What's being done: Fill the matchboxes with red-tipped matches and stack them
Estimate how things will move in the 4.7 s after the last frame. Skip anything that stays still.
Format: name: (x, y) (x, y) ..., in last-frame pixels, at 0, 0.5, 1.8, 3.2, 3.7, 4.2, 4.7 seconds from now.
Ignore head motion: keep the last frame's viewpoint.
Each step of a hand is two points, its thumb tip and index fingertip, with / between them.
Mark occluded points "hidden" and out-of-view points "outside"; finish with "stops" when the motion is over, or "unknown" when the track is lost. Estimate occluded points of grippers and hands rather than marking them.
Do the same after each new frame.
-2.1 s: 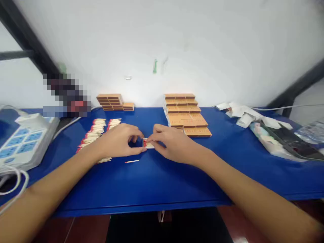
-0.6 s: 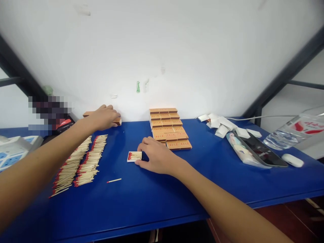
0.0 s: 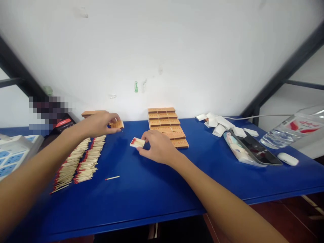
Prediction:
orange matchbox sleeve: (117, 125) (122, 143) (127, 142) (132, 141) (183, 130) (187, 151) (186, 132)
left hand: (121, 130)/(119, 124) (127, 148)/(126, 140) (128, 150)/(128, 137) (135, 151)/(132, 129) (153, 155)/(143, 151) (162, 149)/(150, 148) (159, 151)/(146, 143)
right hand: (139, 148)/(143, 144) (139, 146)/(143, 141) (133, 145)/(135, 134) (135, 147)/(132, 137) (185, 134)/(185, 129) (188, 152)/(186, 146) (185, 136)/(185, 130)

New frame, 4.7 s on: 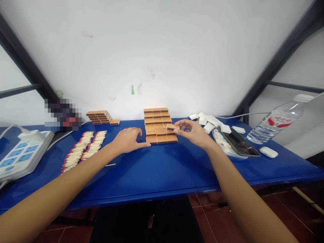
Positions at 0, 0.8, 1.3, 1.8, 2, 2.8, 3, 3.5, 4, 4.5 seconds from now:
orange matchbox sleeve: (173, 127) (154, 112) (148, 109) stops
red-tipped match: (110, 165) (110, 165) (110, 165) (110, 165) (110, 165) (122, 151) stops
white matchbox tray: hidden hidden hidden hidden hidden hidden (201, 125) (197, 132) (194, 136) (187, 144)
white matchbox tray: hidden hidden hidden hidden hidden hidden (195, 117) (194, 123) (193, 126) (183, 133)
left hand: (151, 144)/(140, 138) (144, 136)/(142, 130) (121, 126)/(120, 125) (111, 123)/(109, 124) (106, 122)/(105, 122) (114, 122)/(116, 124) (118, 126)/(120, 123) (120, 132)/(123, 131) (122, 134)/(124, 133) (123, 134)/(124, 135)
right hand: (172, 131)/(174, 127) (153, 114)/(155, 109) (150, 111)/(150, 109) (145, 108)/(145, 109) (113, 154)/(118, 150) (125, 150)/(128, 151) (139, 133)/(142, 135) (195, 122)/(210, 118) (187, 131)/(190, 129) (193, 116)/(197, 116)

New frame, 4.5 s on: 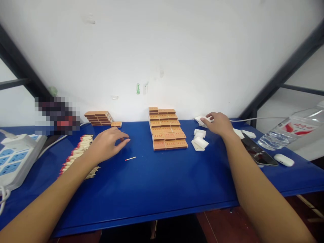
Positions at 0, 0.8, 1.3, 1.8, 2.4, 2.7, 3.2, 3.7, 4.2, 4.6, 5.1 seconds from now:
red-tipped match: (131, 159) (131, 159) (131, 159) (130, 160) (130, 161) (125, 142) hidden hidden hidden hidden hidden
white matchbox tray: (199, 119) (200, 119) (196, 111) (138, 154) (120, 140) (118, 145) (113, 136) (113, 137) (114, 138) (119, 144) (127, 150)
bunch of red-tipped matches: hidden hidden hidden hidden (87, 175) (87, 175) (87, 175) (87, 178) (97, 175) (123, 165) (131, 146)
left hand: (129, 140)/(129, 139) (127, 139)/(128, 139) (130, 141)/(131, 136) (135, 158)/(136, 154) (117, 144)/(117, 137) (116, 150)/(120, 141) (111, 142)/(112, 133) (112, 142)/(112, 135) (113, 143)/(113, 137) (118, 148)/(120, 140) (125, 155)/(128, 144)
right hand: (201, 119)/(205, 119) (202, 120)/(200, 117) (193, 115)/(194, 116) (137, 162)/(141, 153) (133, 161)/(137, 161) (127, 142)/(131, 143) (91, 175)/(97, 170) (84, 183)/(94, 176) (104, 176)/(103, 172) (123, 166)/(129, 164) (133, 145)/(136, 147)

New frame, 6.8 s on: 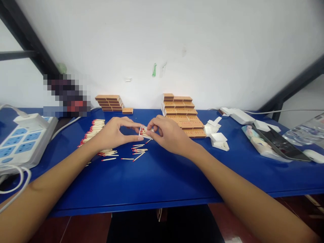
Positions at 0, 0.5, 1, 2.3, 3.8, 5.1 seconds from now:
white matchbox tray: (146, 132) (146, 136) (146, 132) (140, 123) (138, 134) (144, 138)
bunch of red-tipped matches: (146, 132) (146, 134) (146, 131) (140, 123) (138, 135) hidden
bunch of red-tipped matches: (139, 151) (139, 151) (139, 151) (139, 151) (140, 150) (145, 137)
left hand: (144, 139)/(146, 129) (145, 142)/(147, 133) (145, 139)/(146, 128) (139, 128)/(138, 122) (137, 140)/(135, 134) (142, 143)/(143, 136)
right hand: (148, 132)/(149, 133) (144, 134)/(145, 135) (147, 133)/(151, 135) (151, 132)/(151, 128) (142, 148)/(145, 152) (150, 135)/(150, 138)

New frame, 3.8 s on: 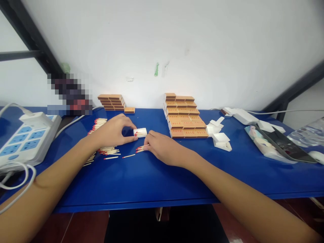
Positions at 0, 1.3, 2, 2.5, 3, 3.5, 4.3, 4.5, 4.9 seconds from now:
white matchbox tray: (140, 133) (146, 137) (147, 134) (147, 136) (140, 126) (138, 127) (146, 135) (141, 129) (138, 127)
bunch of red-tipped matches: (142, 148) (147, 135) (147, 134) (147, 135) (140, 127) hidden hidden hidden hidden
left hand: (139, 138)/(137, 133) (144, 141)/(145, 134) (144, 140)/(146, 132) (144, 141)/(146, 133) (139, 132)/(138, 124) (137, 131)/(136, 124) (144, 140)/(145, 131) (140, 134)/(140, 127) (136, 131)/(136, 124)
right hand: (144, 147)/(147, 150) (152, 133)/(152, 137) (152, 132)/(150, 135) (149, 134)/(150, 137) (148, 136)/(147, 137) (144, 147)/(147, 150) (148, 131)/(150, 133) (141, 138)/(142, 139) (116, 157)/(121, 160)

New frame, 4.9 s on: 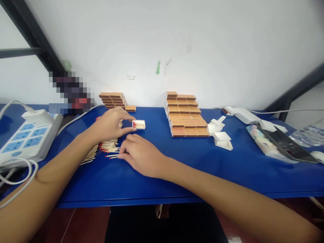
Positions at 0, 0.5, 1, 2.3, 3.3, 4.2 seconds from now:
white matchbox tray: (139, 125) (138, 123) (138, 123) (139, 125) (144, 130) (145, 132)
bunch of red-tipped matches: (112, 151) (110, 157) (110, 154) (126, 154) (142, 127) (145, 131)
left hand: (137, 129)/(136, 123) (136, 128)/(136, 122) (136, 129)/(136, 122) (137, 129)/(137, 122) (143, 135)/(143, 127) (142, 136)/(143, 128)
right hand: (118, 155)/(122, 157) (113, 156)/(119, 157) (115, 154)/(120, 153) (127, 153)/(134, 152) (144, 126)/(145, 129) (145, 126)/(146, 129)

